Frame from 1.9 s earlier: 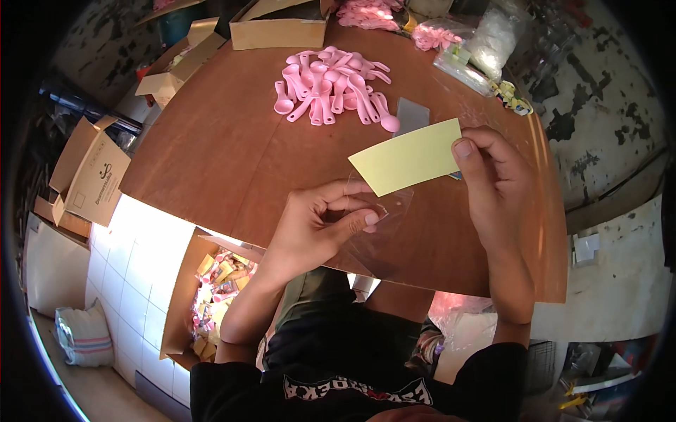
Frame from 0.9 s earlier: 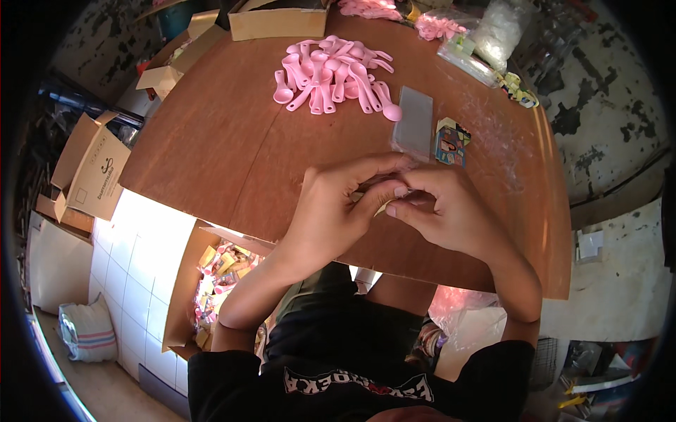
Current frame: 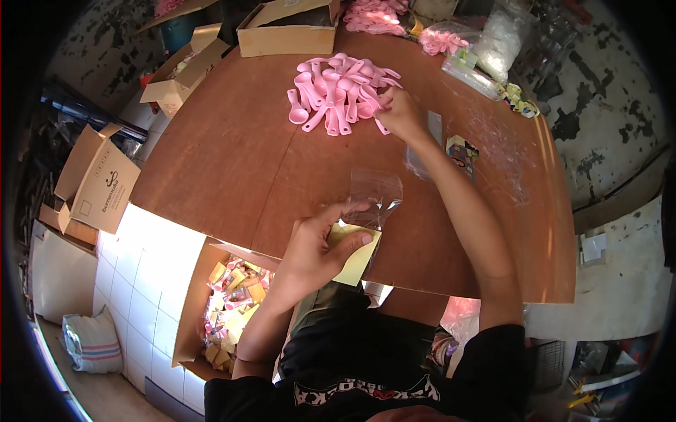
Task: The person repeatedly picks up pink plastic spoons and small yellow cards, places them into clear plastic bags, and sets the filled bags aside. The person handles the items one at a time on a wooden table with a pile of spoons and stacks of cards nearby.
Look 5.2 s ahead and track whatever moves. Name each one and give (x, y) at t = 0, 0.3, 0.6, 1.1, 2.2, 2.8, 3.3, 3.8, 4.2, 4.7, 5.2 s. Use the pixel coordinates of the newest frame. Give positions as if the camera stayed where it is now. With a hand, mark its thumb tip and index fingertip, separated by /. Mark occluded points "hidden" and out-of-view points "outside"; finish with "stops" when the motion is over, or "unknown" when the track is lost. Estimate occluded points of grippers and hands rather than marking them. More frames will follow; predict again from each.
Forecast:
clear plastic bag: (361, 224) (349, 213) (363, 211) (379, 222) (383, 243) (381, 232) (380, 226) (387, 217) (388, 231) (389, 260) (370, 231)
yellow card: (352, 253) (342, 240) (356, 237) (371, 245) (374, 270) (375, 260) (371, 253) (386, 243) (378, 261) (378, 274) (367, 266)
pink plastic spoon: (374, 101) (398, 96) (435, 148) (439, 159) (413, 180) (410, 193) (427, 167) (408, 192) (396, 222) (394, 258) (363, 224)
left hand: (367, 238)/(364, 209) (358, 218)/(352, 190) (373, 215)/(366, 186) (384, 230)/(384, 197) (395, 233)/(393, 196) (391, 220)/(379, 163) (390, 219)/(367, 160) (399, 213)/(381, 160) (392, 212)/(395, 191) (390, 245)/(396, 228) (350, 219)/(343, 190)
right hand: (374, 111)/(384, 102) (415, 109)/(408, 101) (461, 139)/(453, 122) (458, 154)/(451, 135) (428, 160)/(441, 133) (423, 158)/(424, 143) (448, 144)/(462, 127) (410, 186)/(424, 167) (406, 195)/(413, 183) (422, 221)/(427, 223) (597, 161)/(592, 156)

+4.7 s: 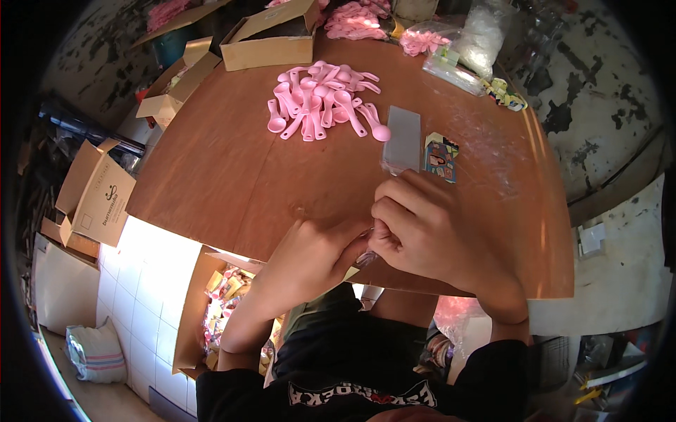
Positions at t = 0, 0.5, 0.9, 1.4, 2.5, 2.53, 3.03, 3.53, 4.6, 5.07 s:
clear plastic bag: (359, 258) (332, 229) (337, 215) (453, 180) (400, 209) (400, 209) (396, 218) (392, 229) (256, 304) hidden
yellow card: (351, 272) (330, 263) (333, 238) (433, 193) (398, 225) (399, 227) (394, 233) (390, 238) (254, 307) hidden
pink plastic spoon: (364, 256) (325, 222) (333, 218) (463, 172) (400, 202) (400, 201) (392, 200) (390, 206) hidden hidden
left hand: (362, 244)/(366, 226) (312, 218)/(303, 191) (326, 202)/(327, 190) (373, 228)/(328, 135) (385, 193)/(392, 181) (385, 193)/(392, 180) (375, 189)/(380, 178) (366, 200)/(381, 194) (258, 322)/(264, 290) (323, 349)/(339, 320)
right hand: (390, 218)/(393, 219) (572, 139)/(567, 134) (506, 140)/(509, 129) (506, 142)/(501, 121) (429, 199)/(424, 187) (428, 198)/(424, 187) (425, 194)/(421, 185) (423, 205)/(419, 202) (421, 162)/(418, 155) (415, 158)/(416, 153)

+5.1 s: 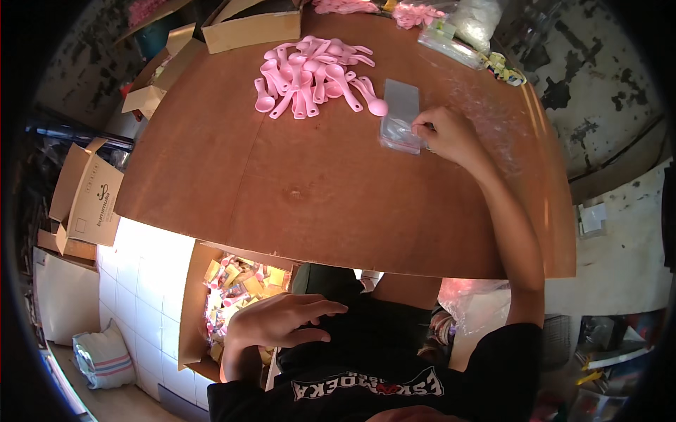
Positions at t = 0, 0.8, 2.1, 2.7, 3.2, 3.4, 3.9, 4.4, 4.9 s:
clear plastic bag: (400, 124) (398, 132) (389, 212) (384, 231) (375, 232) (375, 232) (381, 229) (364, 229) (317, 226)
yellow card: hidden hidden (443, 135) (417, 165) (409, 220) (412, 202) (389, 229) (357, 246) (312, 257)
left hand: (328, 340)/(343, 308) (383, 175)/(396, 151) (380, 218)/(385, 205) (383, 214)/(389, 205) (392, 229)/(392, 219) (391, 228)/(392, 219) (391, 222)/(392, 204) (384, 237)/(379, 190) (332, 240)/(320, 198)
right hand: (416, 133)/(417, 128) (409, 136)/(409, 136) (455, 150)/(455, 140) (471, 151)/(466, 140) (432, 204)/(429, 196) (443, 180)/(443, 174) (413, 230)/(406, 212) (395, 237)/(380, 219) (356, 105)/(352, 100)

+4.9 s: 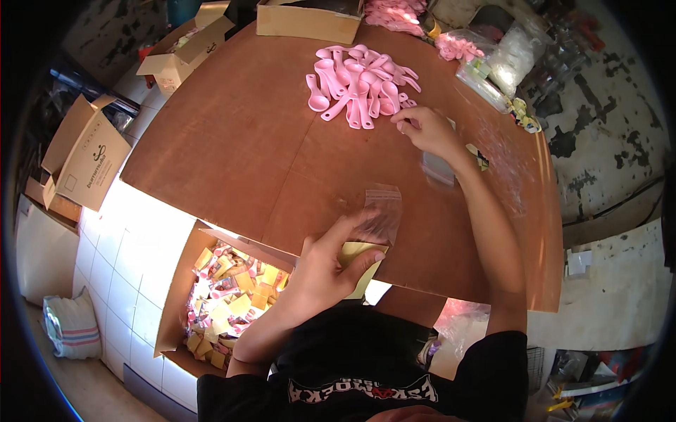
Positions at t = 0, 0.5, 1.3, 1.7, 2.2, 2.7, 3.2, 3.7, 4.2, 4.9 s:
clear plastic bag: (370, 238) (371, 223) (418, 235) (421, 242) (414, 248) (418, 245) (521, 213) (468, 242) (461, 261) (481, 251)
yellow card: (359, 267) (361, 253) (406, 259) (408, 261) (407, 264) (406, 272) (495, 210) (459, 275) stops
pink plastic spoon: (394, 99) (421, 110) (455, 233) (465, 206) (459, 213) (457, 220) (548, 217) (476, 251) stops
left hand: (380, 253)/(377, 212) (380, 241)/(373, 197) (423, 250)/(430, 201) (424, 258)/(429, 201) (426, 253)/(423, 197) (432, 253)/(432, 197) (448, 258)/(431, 172) (470, 232)/(475, 197) (451, 245)/(464, 225) (459, 227)/(459, 195)
right hand: (401, 126)/(397, 120) (431, 136)/(429, 122) (467, 207)/(457, 207) (494, 181)/(481, 178) (471, 198)/(479, 182) (465, 205)/(469, 189) (537, 212)/(549, 199) (491, 237)/(497, 218) (486, 229)/(491, 223) (587, 193)/(584, 186)

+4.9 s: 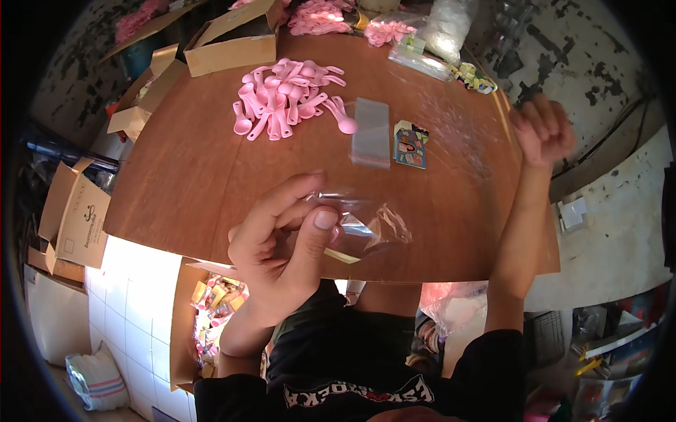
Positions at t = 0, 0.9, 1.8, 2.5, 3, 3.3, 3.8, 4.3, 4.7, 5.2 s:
clear plastic bag: (361, 228) (375, 196) (363, 210) (361, 224) (357, 225) (352, 225) (279, 314) hidden hidden hidden
yellow card: (341, 255) (374, 215) (362, 228) (360, 238) (356, 239) (351, 240) (276, 325) hidden hidden hidden
pink plastic spoon: (334, 232) (370, 192) (353, 197) (347, 209) (345, 207) (343, 206) (264, 308) hidden hidden hidden
clear plastic bag: hidden hidden hidden hidden hidden hidden (368, 133) (368, 133) (374, 94) (355, 173)
left hand: (324, 209)/(314, 177) (376, 207)/(364, 152) (344, 190)/(350, 175) (331, 202)/(347, 194) (322, 205)/(342, 203) (332, 211)/(337, 210) (271, 318)/(277, 300) (279, 327)/(273, 309) (339, 326)/(351, 302) (357, 198)/(346, 177)
right hand: (536, 129)/(531, 123) (397, 177)/(395, 169) (384, 184)/(380, 175) (389, 197)/(380, 196) (395, 202)/(380, 199) (383, 213)/(375, 200) (375, 219)/(363, 195) (370, 124)/(369, 99) (380, 126)/(382, 98) (368, 210)/(366, 167)

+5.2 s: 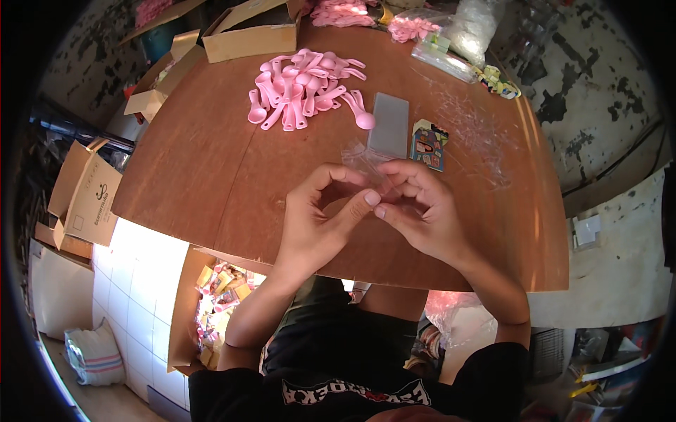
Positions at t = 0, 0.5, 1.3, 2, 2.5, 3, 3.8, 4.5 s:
clear plastic bag: (369, 171) (331, 170) (338, 194) (361, 226) (358, 221) (363, 216) (334, 204) (306, 220)
yellow card with blue printed front: (428, 147) (426, 145) (424, 241) (401, 180) (372, 207) (368, 218) (327, 219) (300, 251)
left hand: (370, 197)/(360, 174) (320, 179)/(316, 175) (348, 194)/(346, 162) (367, 214)/(372, 178) (379, 211)/(383, 175) (382, 204)/(390, 176) (356, 213)/(349, 173) (322, 234)/(319, 200)
right hand: (380, 211)/(381, 165) (420, 178)/(423, 157) (463, 252)/(468, 241) (447, 172)/(447, 163) (412, 190)/(411, 178) (397, 207)/(388, 195) (367, 198)/(356, 186) (354, 103)/(365, 98)

